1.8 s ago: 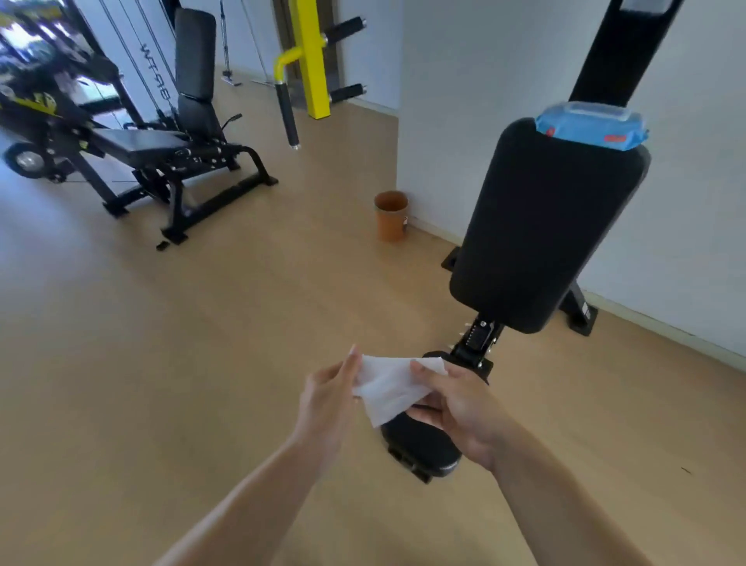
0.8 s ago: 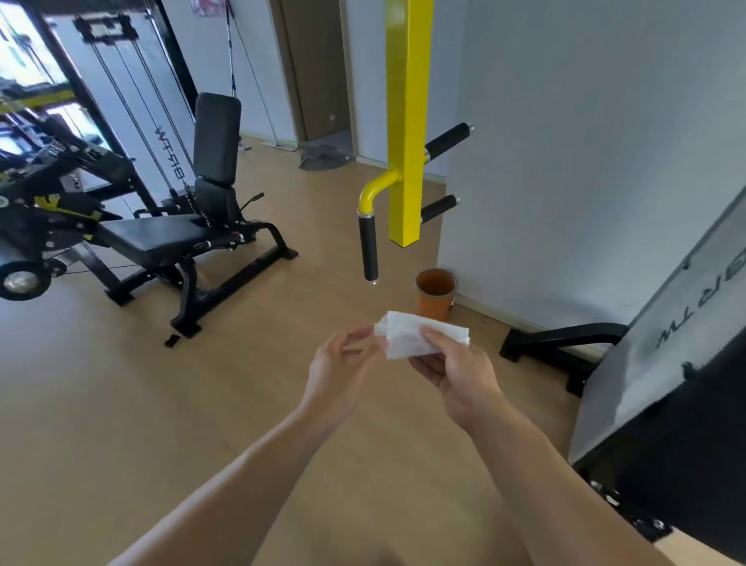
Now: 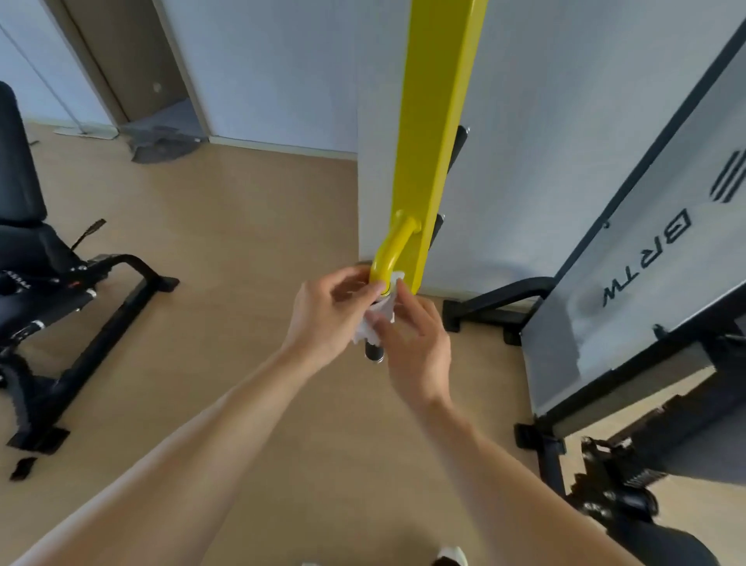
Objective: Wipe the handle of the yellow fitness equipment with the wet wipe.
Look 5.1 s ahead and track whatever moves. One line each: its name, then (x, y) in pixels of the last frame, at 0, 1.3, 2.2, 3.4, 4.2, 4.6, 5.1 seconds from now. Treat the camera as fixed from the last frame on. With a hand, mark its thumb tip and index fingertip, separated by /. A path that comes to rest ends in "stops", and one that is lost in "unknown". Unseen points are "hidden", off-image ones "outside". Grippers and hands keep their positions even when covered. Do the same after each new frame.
white wet wipe: (378, 315) (382, 318) (371, 350) (314, 323) (330, 187) (379, 57) (438, 149)
left hand: (380, 284)/(383, 278) (397, 277)/(393, 281) (398, 273)/(392, 272) (316, 273)/(316, 251) (343, 174)/(344, 174) (435, 114)/(451, 106) (460, 126)/(472, 135)
right hand: (376, 311)/(385, 287) (368, 316)/(374, 311) (365, 344)/(372, 346) (305, 311)/(314, 317) (341, 180)/(336, 187) (370, 55)/(384, 64) (434, 149)/(453, 141)

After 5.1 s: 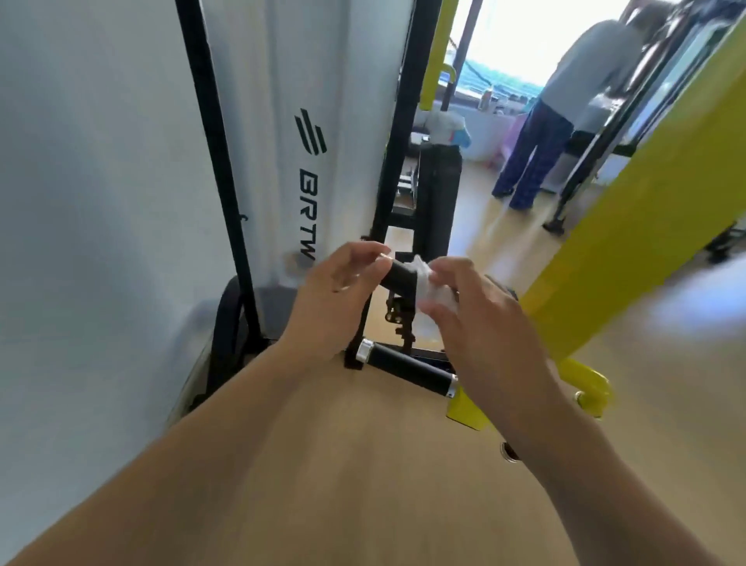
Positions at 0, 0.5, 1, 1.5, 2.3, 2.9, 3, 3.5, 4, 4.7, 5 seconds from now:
white wet wipe: (429, 298) (409, 310) (390, 321) (401, 327) (414, 335) (432, 321) (421, 317) (430, 318) (445, 310) (382, 370) (377, 354)
left hand: (385, 260)/(389, 255) (382, 255)/(388, 253) (379, 265)/(384, 266) (378, 269)/(380, 272) (377, 270)/(380, 275) (378, 276)/(378, 275) (379, 273)/(379, 273) (382, 275)/(381, 274) (382, 274)/(380, 273) (359, 353)/(367, 333) (369, 342)/(377, 331)
right hand: (418, 304)/(431, 276) (374, 281)/(387, 263) (384, 304)/(393, 267) (400, 301)/(431, 290) (398, 354)/(419, 280) (402, 326)/(432, 313) (386, 315)/(424, 305) (385, 323)/(441, 309) (422, 325)/(456, 315) (354, 371)/(387, 349) (381, 358)/(389, 334)

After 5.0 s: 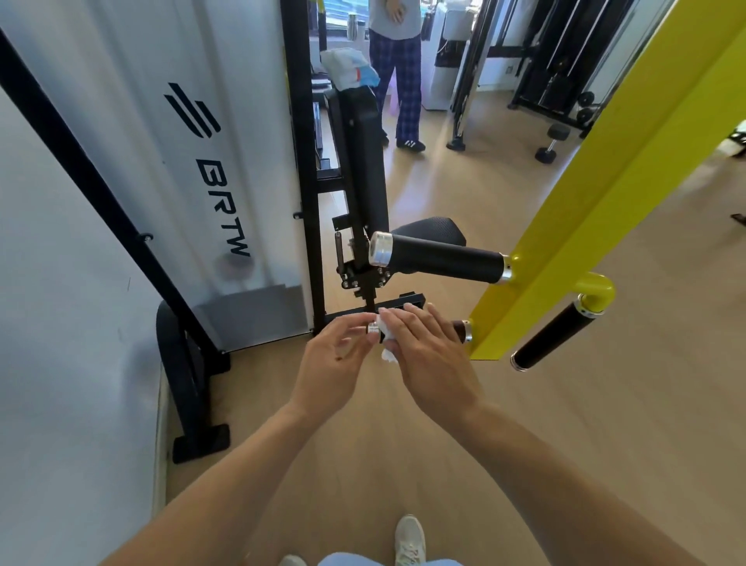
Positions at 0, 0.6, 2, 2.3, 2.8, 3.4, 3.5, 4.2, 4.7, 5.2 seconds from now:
white wet wipe: (386, 338) (402, 346) (386, 349) (430, 361) (435, 368) (385, 366) (386, 365) (448, 361) (431, 350) (571, 391)
left hand: (376, 331)/(378, 316) (373, 333)/(374, 321) (376, 334)/(376, 327) (375, 340)/(376, 332) (379, 347)/(379, 340) (382, 353)/(383, 344) (381, 352)/(381, 344) (380, 353)/(379, 344) (373, 345)/(373, 336) (542, 369)/(531, 348)
right hand: (393, 341)/(388, 313) (414, 334)/(411, 315) (389, 358)/(391, 336) (439, 339)/(442, 330) (438, 345)/(443, 337) (390, 365)/(391, 350) (391, 364)/(392, 345) (460, 351)/(468, 337) (451, 354)/(438, 323) (572, 382)/(556, 386)

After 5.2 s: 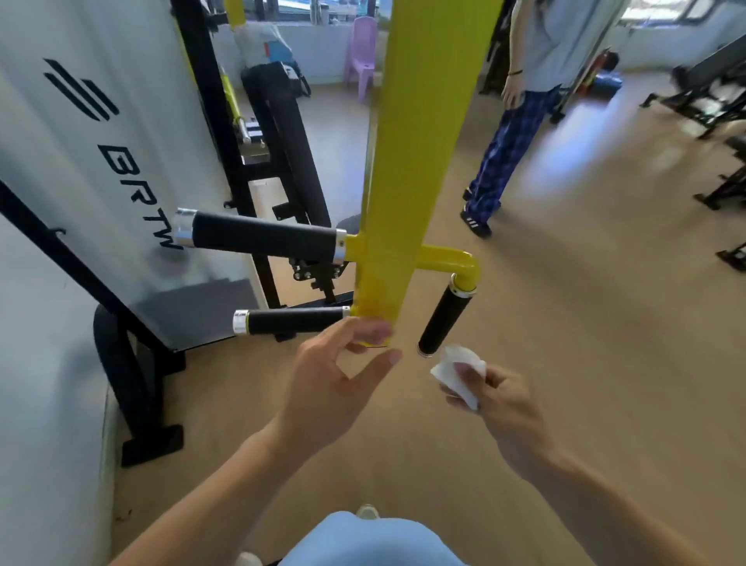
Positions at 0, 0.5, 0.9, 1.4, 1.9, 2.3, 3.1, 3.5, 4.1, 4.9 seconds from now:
white wet wipe: (458, 373) (447, 320) (429, 314) (433, 310) (434, 308) (409, 373) (153, 441) (254, 218) (251, 231) (302, 254)
left hand: (397, 352)/(391, 330) (434, 338)/(422, 293) (432, 333)/(417, 287) (423, 341)/(412, 298) (421, 339)/(412, 302) (406, 356)/(393, 317) (115, 436)/(135, 426) (161, 328)/(146, 265) (185, 193)/(208, 202) (178, 199)/(192, 194)
right hand: (458, 365)/(446, 370) (452, 323)/(449, 302) (431, 310)/(436, 301) (441, 310)/(445, 297) (428, 299)/(439, 286) (414, 373)/(405, 382) (160, 431)/(162, 425) (278, 227)/(276, 184) (281, 248)/(271, 201) (317, 270)/(334, 210)

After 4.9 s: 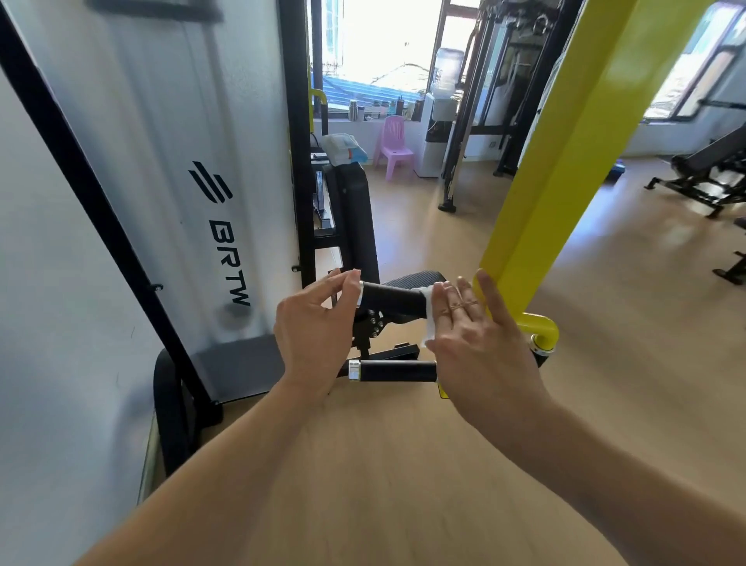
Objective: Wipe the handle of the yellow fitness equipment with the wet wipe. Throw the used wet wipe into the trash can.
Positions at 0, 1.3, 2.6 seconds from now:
white wet wipe: (429, 313) (428, 313) outside
left hand: (349, 272)/(354, 268) (352, 269)/(357, 270) outside
right hand: (446, 325)/(451, 281) (450, 310)/(447, 314) outside

